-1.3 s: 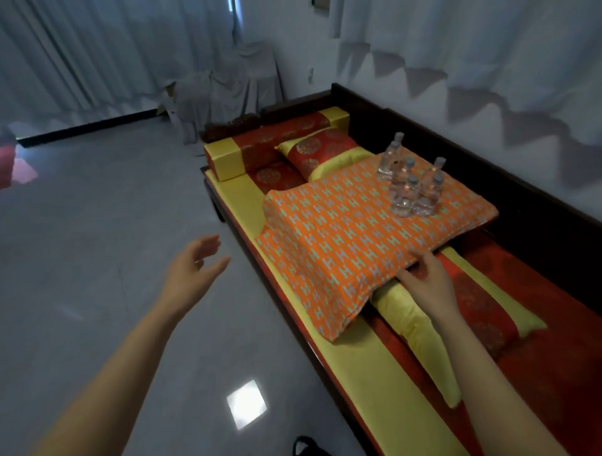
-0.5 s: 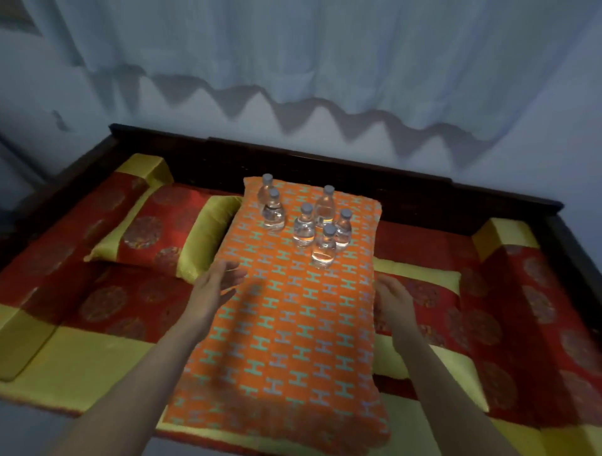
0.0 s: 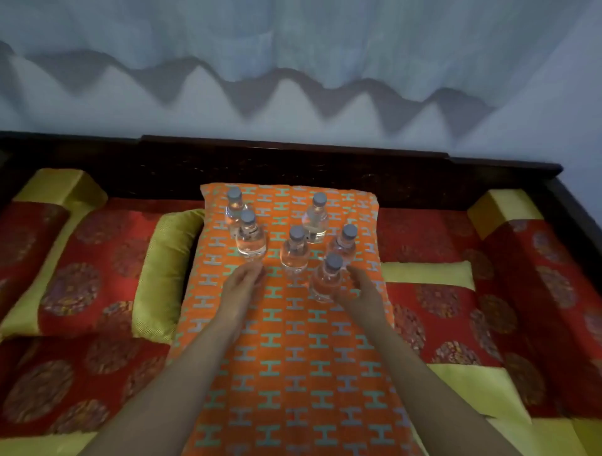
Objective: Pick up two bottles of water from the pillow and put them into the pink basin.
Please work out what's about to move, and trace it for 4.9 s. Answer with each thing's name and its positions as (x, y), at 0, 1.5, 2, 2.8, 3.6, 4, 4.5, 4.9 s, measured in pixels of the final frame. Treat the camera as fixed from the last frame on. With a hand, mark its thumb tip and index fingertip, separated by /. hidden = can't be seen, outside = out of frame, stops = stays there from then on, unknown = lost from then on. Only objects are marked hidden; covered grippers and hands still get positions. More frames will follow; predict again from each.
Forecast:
clear water bottle with gray cap: (295, 251) (254, 250) (376, 282) outside outside outside outside outside
clear water bottle with gray cap: (327, 278) (371, 289) (558, 393) outside outside outside outside outside
left hand: (261, 264)/(266, 266) (267, 268)/(258, 239) (386, 313)/(382, 275) outside outside outside outside outside
right hand: (332, 291)/(348, 266) (352, 297)/(376, 279) (528, 390)/(567, 380) outside outside outside outside outside

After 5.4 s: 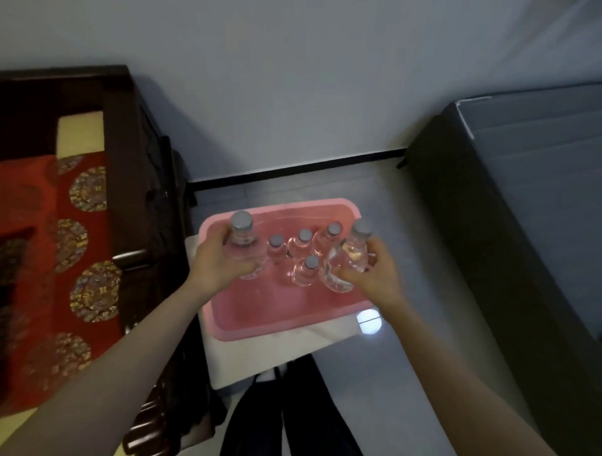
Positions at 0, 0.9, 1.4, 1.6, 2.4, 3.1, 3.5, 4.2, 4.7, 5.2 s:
clear water bottle with gray cap: (245, 246) (282, 274) (281, 274) (280, 273) (285, 268) (285, 276) (285, 276) hidden hidden hidden
clear water bottle with gray cap: (346, 258) (329, 285) (326, 287) (328, 283) (329, 284) (333, 290) (333, 290) hidden hidden hidden
left hand: (265, 265)/(247, 233) (285, 290)/(284, 261) (284, 291)/(281, 262) (284, 289)/(280, 261) (284, 276)/(286, 262) (272, 156)/(268, 155) (15, 6)/outside unknown
right hand: (334, 275)/(350, 246) (338, 296)/(315, 276) (331, 292)/(327, 280) (331, 289)/(326, 277) (334, 283)/(332, 285) (335, 187)/(340, 171) (306, 60)/(323, 0) outside unknown

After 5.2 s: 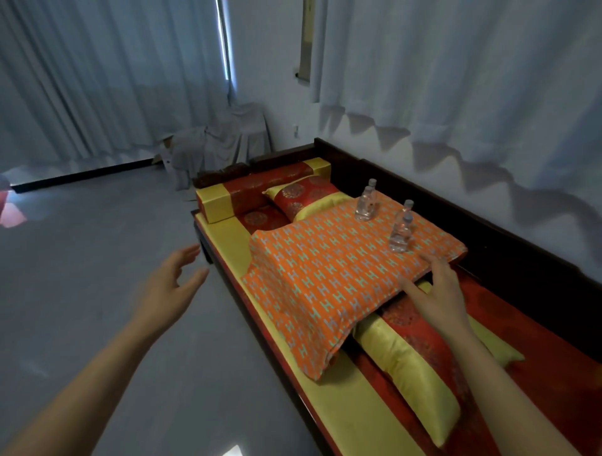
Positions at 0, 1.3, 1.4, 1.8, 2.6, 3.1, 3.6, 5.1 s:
clear water bottle with gray cap: (364, 205) (364, 205) (364, 205) (365, 206) (360, 191) (359, 182) (366, 236) outside
clear water bottle with gray cap: (402, 233) (402, 233) (402, 233) (401, 235) (407, 225) (408, 227) (383, 337) hidden
left hand: (208, 269)/(201, 245) (347, 189)/(349, 186) (353, 191)/(355, 190) (365, 207)/(366, 196) (361, 191)/(363, 183) (356, 183)/(361, 173) (355, 234)/(370, 230) outside
right hand: (398, 277)/(418, 251) (382, 214)/(413, 218) (383, 213)/(414, 221) (386, 226)/(403, 222) (392, 215)/(407, 215) (389, 211)/(408, 213) (359, 301)/(384, 317) unknown

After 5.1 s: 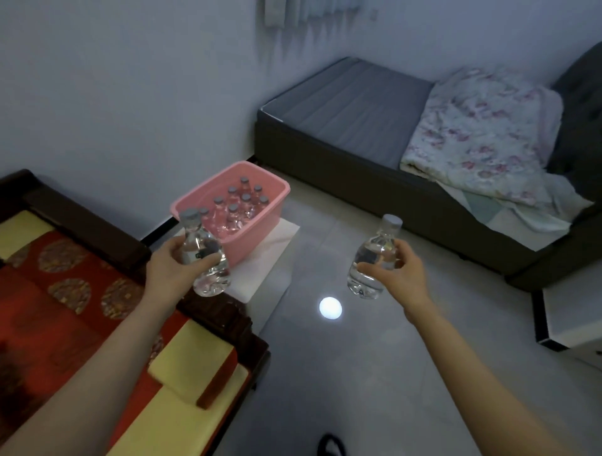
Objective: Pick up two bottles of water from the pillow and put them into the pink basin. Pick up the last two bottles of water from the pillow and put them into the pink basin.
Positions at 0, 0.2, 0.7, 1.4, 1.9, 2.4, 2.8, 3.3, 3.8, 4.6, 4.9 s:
clear water bottle with gray cap: (203, 254) (223, 212) (225, 179) (220, 194) (221, 207) (224, 218) (223, 218) (220, 212) (220, 213) (245, 161) hidden
clear water bottle with gray cap: (374, 258) (363, 214) (301, 165) (250, 206) (252, 231) (256, 233) (255, 232) (253, 230) (252, 231) (270, 156) hidden
left hand: (220, 258)/(194, 240) (232, 222)/(207, 209) (230, 198)/(206, 191) (235, 204)/(211, 196) (233, 217)/(213, 206) (232, 226)/(223, 219) (229, 226)/(221, 221) (217, 223)/(219, 212) (218, 223)/(220, 212) (96, 120)/(55, 117) (21, 285)/outside
right hand: (359, 269)/(377, 245) (352, 218)/(366, 199) (297, 167)/(299, 152) (252, 197)/(242, 189) (256, 215)/(243, 212) (256, 210)/(253, 211) (255, 206)/(252, 208) (253, 200)/(251, 206) (251, 202)/(249, 205) (193, 77)/(182, 67) (130, 122)/(108, 113)

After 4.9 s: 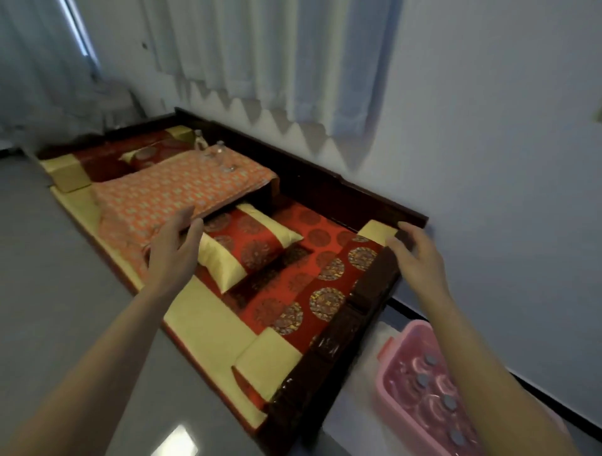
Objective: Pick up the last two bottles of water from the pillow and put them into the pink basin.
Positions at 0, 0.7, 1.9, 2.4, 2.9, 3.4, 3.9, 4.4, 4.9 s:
clear water bottle with gray cap: (201, 144) (201, 144) (201, 144) (201, 144) (197, 149) (190, 150) (170, 139) (140, 143) (133, 190)
clear water bottle with gray cap: (224, 157) (224, 157) (224, 157) (224, 157) (219, 161) (218, 164) (204, 160) (147, 173) (74, 247)
left hand: (201, 216)/(195, 201) outside (74, 147)/(77, 139) (154, 131)/(159, 128) (189, 148)/(195, 137) (185, 146)/(190, 140) (162, 137)/(166, 131) (118, 134)/(136, 133) (97, 184)/(128, 179)
right hand: (388, 235)/(396, 220) (149, 179)/(163, 172) (142, 162)/(159, 158) (183, 151)/(207, 149) (200, 155)/(217, 149) (203, 154)/(219, 154) (187, 151)/(200, 149) (124, 161)/(138, 159) (47, 223)/(65, 236)

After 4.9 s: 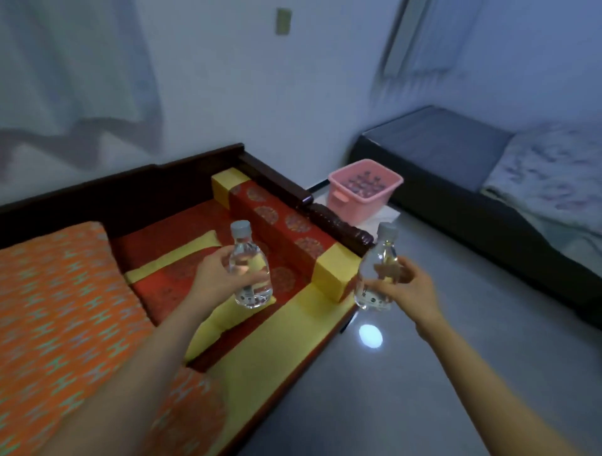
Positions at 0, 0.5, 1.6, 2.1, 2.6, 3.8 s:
clear water bottle with gray cap: (248, 266) (364, 223) (396, 150) (377, 160) (370, 179) (363, 194)
clear water bottle with gray cap: (378, 268) (477, 240) (448, 156) (401, 159) (375, 183) (372, 196)
left hand: (266, 279)/(252, 253) (380, 234)/(366, 218) (410, 151)/(392, 142) (386, 155)/(373, 152) (377, 174)/(368, 174) (367, 192)/(363, 190)
right hand: (365, 287)/(380, 263) (468, 250)/(484, 231) (446, 159)/(451, 149) (402, 163)/(399, 152) (381, 186)/(369, 178) (377, 195)/(373, 193)

